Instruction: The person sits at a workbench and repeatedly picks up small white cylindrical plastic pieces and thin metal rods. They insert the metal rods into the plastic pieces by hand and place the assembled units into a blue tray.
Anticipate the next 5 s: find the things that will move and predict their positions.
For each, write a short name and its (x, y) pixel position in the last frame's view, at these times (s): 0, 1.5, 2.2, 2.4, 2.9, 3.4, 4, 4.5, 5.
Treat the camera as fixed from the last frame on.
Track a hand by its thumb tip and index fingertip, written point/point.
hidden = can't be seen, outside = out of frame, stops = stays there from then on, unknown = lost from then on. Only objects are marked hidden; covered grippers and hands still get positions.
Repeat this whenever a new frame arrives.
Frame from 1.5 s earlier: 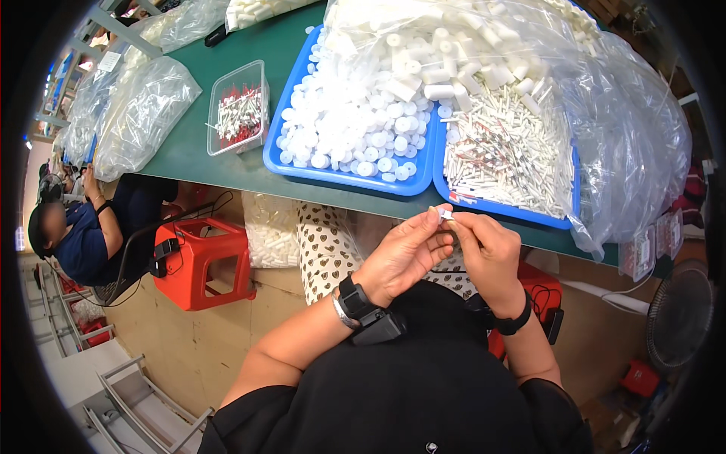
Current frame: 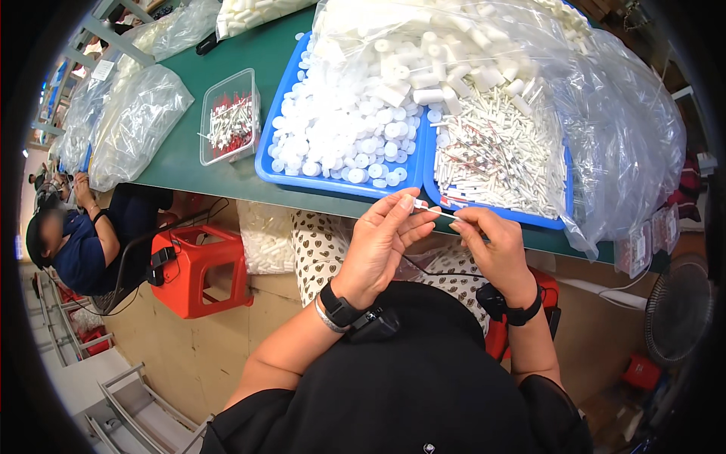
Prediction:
round translucent plastic cap: (413, 202) (421, 206) (426, 227) (428, 225) (419, 235) (412, 236) (395, 223) (414, 241) (422, 238)
thin white rod with wires: (436, 211) (439, 227) (445, 254) (446, 257) (447, 263) (447, 251) (435, 231) hidden hidden
white plastic cylinder: hidden (448, 205) (435, 241) (440, 240) (433, 247) (431, 244) (416, 226) (425, 242) (432, 240)
clear plastic nozzle cover: hidden hidden hidden hidden (556, 121) (522, 159) (455, 226) (440, 246) (446, 244)
left hand: (404, 198)/(417, 191) (408, 201)/(426, 193) (421, 222)/(433, 218) (427, 230)/(436, 218) (437, 238)/(439, 228) (428, 232)/(435, 237) (410, 214)/(415, 217) (439, 248)/(440, 225) (420, 222)/(445, 208)
right hand: (457, 227)/(460, 217) (449, 215)/(454, 198) (442, 235)/(440, 231) (447, 241)/(449, 232) (551, 129)/(561, 114) (560, 129)/(563, 119) (464, 244)/(465, 225) (445, 252)/(442, 236) (431, 247)/(434, 232)

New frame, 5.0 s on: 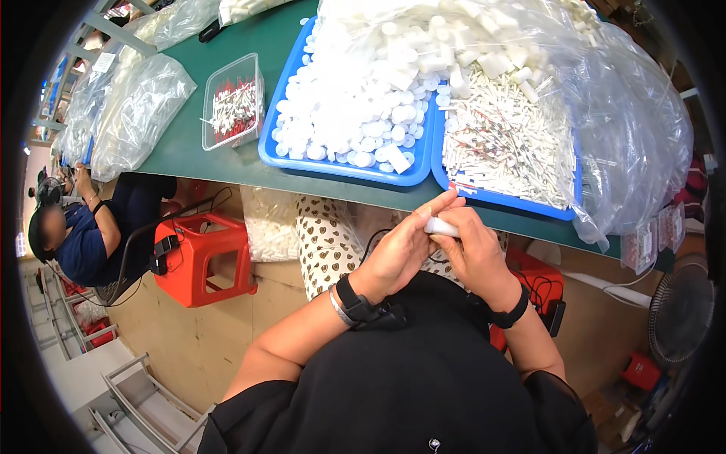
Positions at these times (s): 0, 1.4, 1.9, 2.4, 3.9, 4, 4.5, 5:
round translucent plastic cap: (430, 225) (416, 237) (418, 233) (415, 232) hidden hidden hidden hidden
white plastic cylinder: (440, 227) (426, 238) (429, 236) (420, 238) hidden hidden hidden hidden
clear plastic nozzle cover: (454, 232) (436, 241) (440, 241) hidden hidden hidden hidden hidden
left hand: (428, 208)/(454, 195) (417, 221)/(440, 199) (414, 216)/(441, 204) (402, 213)/(436, 211) (386, 195)/(387, 186) (384, 176)/(385, 160) (376, 150)/(384, 136) (374, 148)/(382, 135)
right hand: (439, 234)/(442, 218) (422, 244)/(427, 228) (422, 243)/(429, 226) (420, 242)/(415, 245) (452, 210)/(456, 206) (480, 175)/(482, 171) (487, 149)/(486, 145) (514, 141)/(516, 123)

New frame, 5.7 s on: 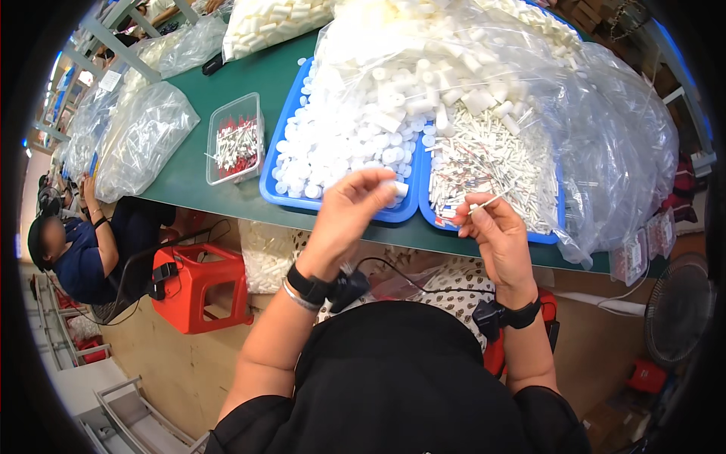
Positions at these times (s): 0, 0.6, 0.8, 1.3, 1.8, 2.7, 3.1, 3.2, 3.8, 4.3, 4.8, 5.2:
round translucent plastic cap: (388, 187) (423, 234) (426, 237) (426, 235) (427, 238) (417, 228) (416, 228) (407, 222) (414, 226) (374, 217) (388, 218) (412, 238)
thin white rod with wires: (482, 205) (463, 219) (465, 223) (452, 246) (448, 250) (434, 245) (437, 243) (430, 233) (431, 234) (396, 226) (408, 235) (423, 259)
white plastic cylinder: (400, 190) (400, 190) (400, 190) (400, 190) (400, 190) (400, 190) (400, 190) (400, 190) (400, 190) (382, 188) (398, 227) (423, 240)
left hand: (390, 190)/(392, 180) (408, 224)/(430, 223) (414, 228)/(434, 224) (415, 227)/(433, 223) (420, 232)/(430, 226) (407, 226)/(422, 223) (405, 224)/(420, 219) (397, 220)/(413, 212) (402, 223)/(414, 213) (364, 215)/(381, 208) (377, 216)/(396, 208) (406, 239)/(414, 233)
right hand: (476, 210)/(467, 197) (455, 227)/(451, 213) (456, 229)/(454, 214) (440, 244)/(438, 232) (444, 254)/(445, 242) (456, 225)/(456, 222) (470, 209)/(470, 209) (463, 225)/(462, 221) (438, 238)/(437, 234) (401, 194)/(406, 187) (419, 214)/(414, 211) (430, 236)/(421, 242)

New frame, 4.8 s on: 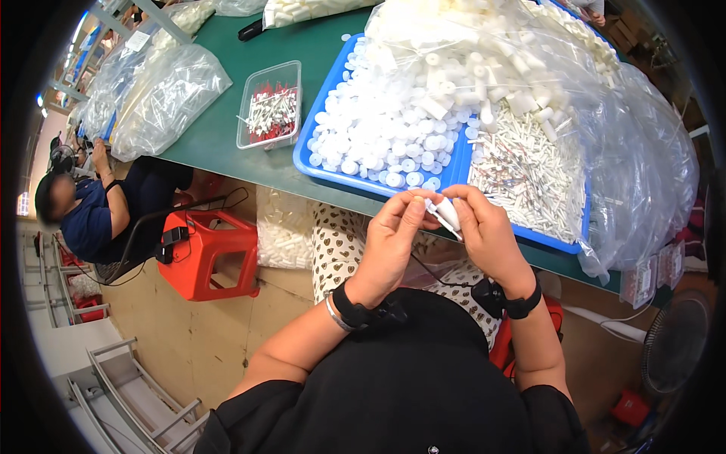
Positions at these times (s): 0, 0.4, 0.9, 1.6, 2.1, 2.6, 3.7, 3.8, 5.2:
round translucent plastic cap: (428, 203) (448, 227) (456, 237) (452, 247) (429, 228) (428, 232) (430, 251) (429, 252) (435, 244)
thin white rod with wires: (445, 224) (456, 249) (470, 261) (477, 275) (466, 243) (463, 238) hidden hidden hidden
white plastic cylinder: (448, 212) (461, 230) (463, 252) (467, 262) (450, 236) (450, 235) (440, 253) stops
clear plastic nozzle cover: hidden hidden hidden (579, 166) (501, 217) (463, 241) hidden hidden (449, 266)
left hand: (418, 199)/(435, 195) (443, 227)/(450, 222) (451, 231)/(460, 229) (469, 248)/(466, 248) (446, 219)/(451, 231) (446, 226)/(451, 226) (440, 234)/(457, 225) (439, 235)/(456, 226) (421, 227)/(450, 222)
right hand: (457, 204)/(452, 200) (465, 227)/(454, 233) (469, 241)/(465, 241) (574, 164)/(581, 158) (506, 235)/(509, 206) (460, 257)/(470, 235) (440, 261)/(443, 246) (439, 261)/(442, 246) (451, 242)/(435, 262)

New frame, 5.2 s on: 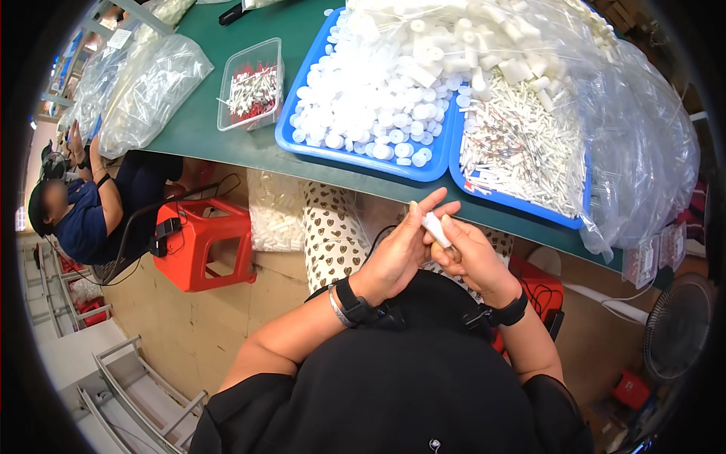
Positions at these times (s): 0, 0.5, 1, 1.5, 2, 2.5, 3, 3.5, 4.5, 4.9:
round translucent plastic cap: (429, 219) (428, 221) (429, 228) (428, 224) (423, 232) (415, 245) hidden hidden hidden hidden
white plastic cylinder: (434, 228) (434, 231) (435, 233) (434, 234) (428, 240) (419, 249) hidden hidden hidden hidden
thin white rod with wires: hidden hidden hidden hidden hidden hidden hidden hidden (523, 118) (516, 152)
left hand: (413, 201)/(444, 196) (415, 207)/(448, 205) (421, 211)/(449, 212) (418, 204)/(452, 207) (413, 213)/(446, 217) (412, 230)/(430, 239) (387, 203)/(397, 201) (419, 144)/(422, 128) (424, 137)/(424, 121) (428, 136)/(425, 121)
right hand: (446, 217)/(429, 239) (443, 217)/(424, 240) (431, 233)/(427, 235) (443, 225)/(431, 250) (435, 229)/(424, 256) (415, 249)/(417, 255) (479, 210)/(485, 208) (511, 149)/(514, 143) (526, 134)/(525, 118) (520, 155)/(517, 141)

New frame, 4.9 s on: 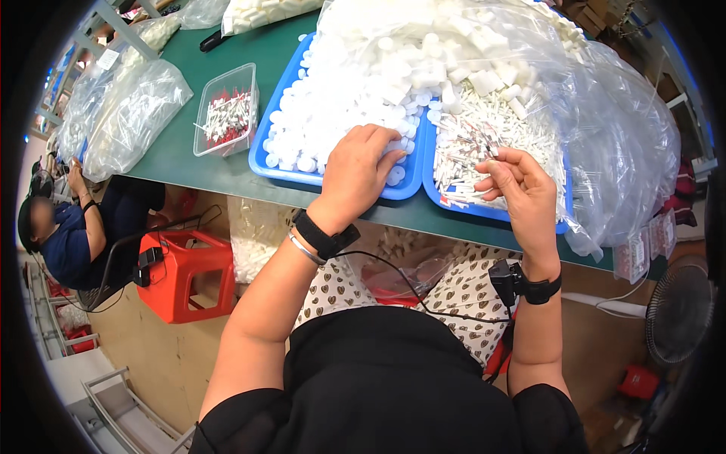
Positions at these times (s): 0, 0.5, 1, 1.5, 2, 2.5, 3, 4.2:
round translucent plastic cap: hidden (404, 171) (404, 206) (416, 222) (418, 219) (402, 203) (399, 189) (393, 181)
thin white rod with wires: (490, 160) (469, 188) (437, 207) (427, 225) (422, 223) (426, 218) (425, 199) (417, 189)
left hand: (400, 154)/(396, 138) (397, 167)/(409, 162) (386, 194)/(413, 197) (407, 213)/(418, 207) (405, 217)/(422, 214) (390, 199)/(408, 197) (388, 185)/(404, 178) (386, 183)/(400, 170)
right hand: (494, 162)/(490, 149) (472, 190)/(476, 185) (447, 217)/(453, 210) (439, 229)/(442, 223) (425, 225)/(422, 230) (472, 183)/(468, 181) (458, 211)/(459, 202) (455, 121)/(459, 118)

